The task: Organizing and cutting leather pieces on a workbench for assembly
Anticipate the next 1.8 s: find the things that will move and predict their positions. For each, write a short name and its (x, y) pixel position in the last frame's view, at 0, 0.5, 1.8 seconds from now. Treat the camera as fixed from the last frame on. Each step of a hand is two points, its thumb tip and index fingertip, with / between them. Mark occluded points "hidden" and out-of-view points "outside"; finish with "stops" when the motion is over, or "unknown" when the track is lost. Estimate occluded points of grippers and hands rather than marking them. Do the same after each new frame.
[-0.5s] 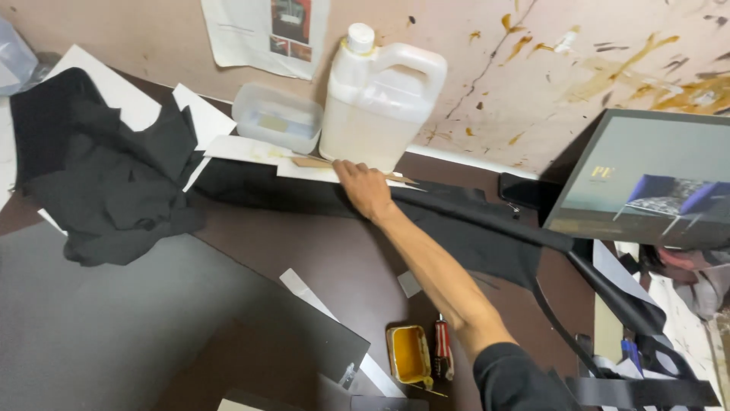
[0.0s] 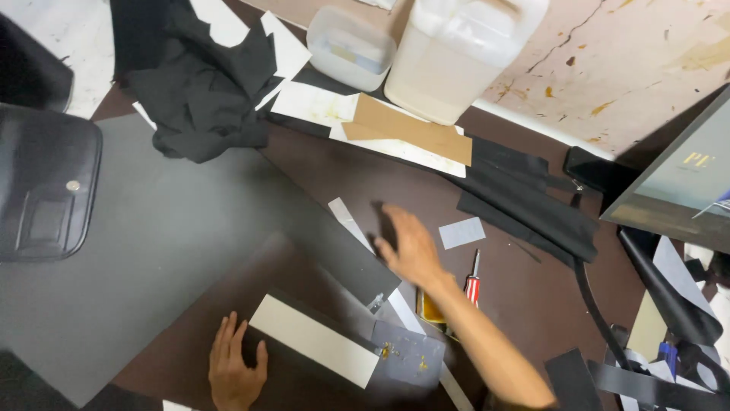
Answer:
large grey leather sheet: (171, 234) (141, 274) (135, 255)
left hand: (260, 342)/(244, 322) (149, 374)/(100, 384) outside
right hand: (379, 241)/(384, 208) (350, 270)/(357, 243) (375, 239)/(382, 226)

